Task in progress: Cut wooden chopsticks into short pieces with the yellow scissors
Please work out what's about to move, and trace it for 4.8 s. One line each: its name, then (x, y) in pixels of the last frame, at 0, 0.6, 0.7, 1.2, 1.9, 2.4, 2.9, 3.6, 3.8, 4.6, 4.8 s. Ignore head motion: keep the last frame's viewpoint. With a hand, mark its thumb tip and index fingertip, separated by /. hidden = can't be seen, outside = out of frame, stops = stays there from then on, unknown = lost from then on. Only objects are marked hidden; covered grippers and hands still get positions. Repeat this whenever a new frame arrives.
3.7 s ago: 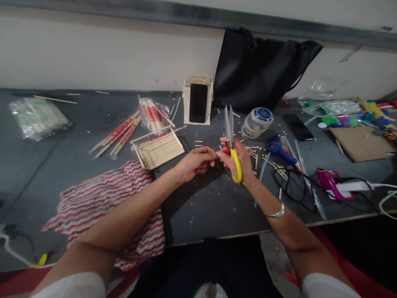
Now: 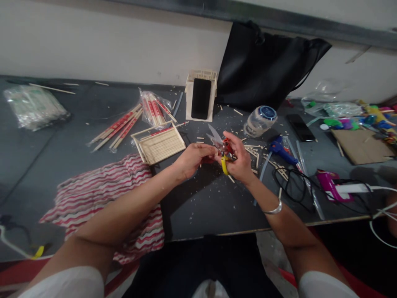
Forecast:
yellow and red handled scissors: (223, 151) (224, 150) (226, 147) (234, 141) (232, 143) (222, 150) stops
short wooden chopstick piece: (217, 152) (217, 151) (216, 149) (213, 146) (211, 135) (207, 136) stops
left hand: (219, 151)/(217, 153) (219, 153)/(218, 152) (218, 150)/(218, 150) (218, 146)/(216, 147) (216, 138)/(213, 136) (218, 139)/(209, 139) (216, 139)/(209, 138) (213, 141)/(209, 141) stops
right hand: (214, 157)/(222, 133) (214, 158)/(225, 130) (215, 156)/(226, 129) (221, 149)/(230, 132) (222, 148)/(222, 133) (212, 158)/(215, 142) (211, 158)/(213, 141) (214, 155)/(213, 143) (218, 154)/(214, 143) stops

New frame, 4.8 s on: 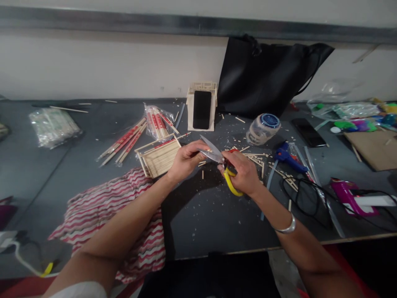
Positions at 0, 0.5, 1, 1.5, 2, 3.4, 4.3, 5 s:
yellow and red handled scissors: (224, 162) (224, 162) (224, 162) (224, 162) (223, 163) (239, 149) (239, 151) (235, 152)
short wooden chopstick piece: (208, 150) (208, 151) (205, 149) (208, 150) (206, 149) hidden (224, 163) (223, 167)
left hand: (211, 155)/(211, 155) (212, 155)/(211, 155) (213, 154)/(211, 158) (210, 154)/(210, 154) (210, 154)/(210, 154) (218, 171)/(218, 174) (226, 167)/(222, 169) (229, 171)/(223, 171)
right hand: (220, 166)/(217, 156) (221, 165)/(217, 155) (224, 164)/(217, 158) (219, 166)/(217, 156) (221, 166)/(216, 156) (232, 150)/(234, 143) (223, 158)/(229, 145) (221, 161)/(224, 150)

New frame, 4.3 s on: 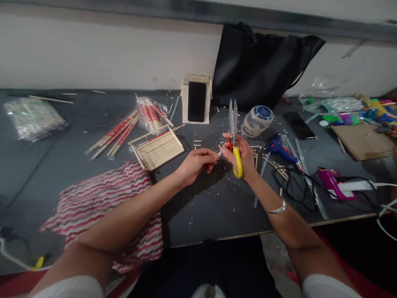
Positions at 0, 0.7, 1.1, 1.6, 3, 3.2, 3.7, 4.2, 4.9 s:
yellow and red handled scissors: (234, 142) (230, 143) (232, 142) (231, 144) (219, 150) stops
short wooden chopstick piece: (220, 154) (218, 158) (218, 158) (217, 158) (203, 137) stops
left hand: (221, 158)/(217, 160) (224, 161)/(218, 162) (225, 157)/(220, 162) (220, 161)/(218, 160) (208, 141)/(202, 137) stops
right hand: (218, 149)/(224, 137) (216, 152)/(219, 141) (217, 150)/(221, 138) (216, 151)/(220, 140) (218, 154)/(213, 144) stops

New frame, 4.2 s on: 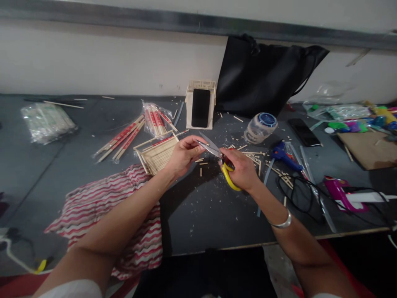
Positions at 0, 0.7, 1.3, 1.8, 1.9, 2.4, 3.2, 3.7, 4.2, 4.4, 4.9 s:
yellow and red handled scissors: (222, 158) (223, 158) (223, 158) (223, 158) (223, 158) (223, 158) (223, 157) (230, 154) (234, 154) (236, 152) (242, 147)
short wooden chopstick piece: (206, 146) (205, 146) (204, 146) (204, 146) (204, 146) (205, 147) (205, 147) (205, 145) (217, 156) (219, 155) (228, 150)
left hand: (210, 150)/(204, 146) (210, 150)/(204, 146) (209, 149)/(204, 146) (210, 148)/(204, 146) (209, 148)/(204, 146) (210, 147)/(203, 149) (210, 147)/(203, 150) (211, 143)/(208, 148) (223, 158)/(219, 158) (217, 164)/(214, 158) (217, 175)/(224, 180)
right hand: (222, 162)/(215, 152) (225, 162)/(215, 152) (226, 161)/(216, 151) (225, 161)/(216, 152) (225, 161)/(216, 152) (227, 161)/(217, 155) (226, 161)/(218, 155) (215, 161)/(221, 148) (216, 160)/(222, 148) (218, 160)/(224, 148) (227, 152)/(231, 142)

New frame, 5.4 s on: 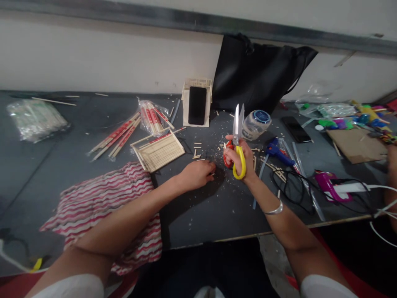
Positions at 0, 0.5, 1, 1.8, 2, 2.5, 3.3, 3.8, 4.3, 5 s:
yellow and red handled scissors: (236, 143) (229, 145) (226, 149) (225, 149) (228, 148) stops
short wooden chopstick piece: (225, 147) (220, 150) (217, 158) (216, 159) (211, 151) (215, 156) stops
left hand: (211, 177)/(210, 177) (213, 158)/(212, 159) (214, 160)/(218, 161) (218, 162)/(216, 161) (212, 154)/(210, 152) (217, 161)/(216, 159) (220, 161)/(216, 161) stops
right hand: (223, 148)/(226, 139) (219, 154)/(220, 139) (220, 160)/(213, 143) (215, 154)/(214, 147) (214, 156)/(218, 143) stops

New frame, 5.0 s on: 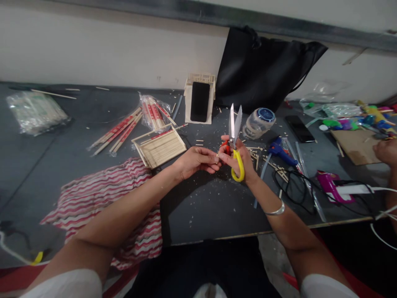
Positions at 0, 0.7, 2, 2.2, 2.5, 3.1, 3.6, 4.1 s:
yellow and red handled scissors: (234, 145) (221, 153) (220, 153) (220, 154) (222, 152) (220, 155) stops
short wooden chopstick piece: (218, 156) (204, 140) (204, 141) (205, 142) (207, 139) (205, 139) (207, 143) (207, 144)
left hand: (223, 161)/(221, 160) (203, 142)/(206, 145) (205, 143)/(207, 149) (205, 143)/(206, 148) (209, 137)/(206, 138) (213, 141)/(206, 145) (213, 144)/(209, 147) (215, 145)/(209, 149)
right hand: (217, 154)/(220, 139) (215, 158)/(214, 144) (219, 158)/(212, 144) (219, 158)/(212, 149) (221, 157)/(214, 146) (217, 160)/(211, 145) (217, 157)/(212, 143) (219, 161)/(213, 146)

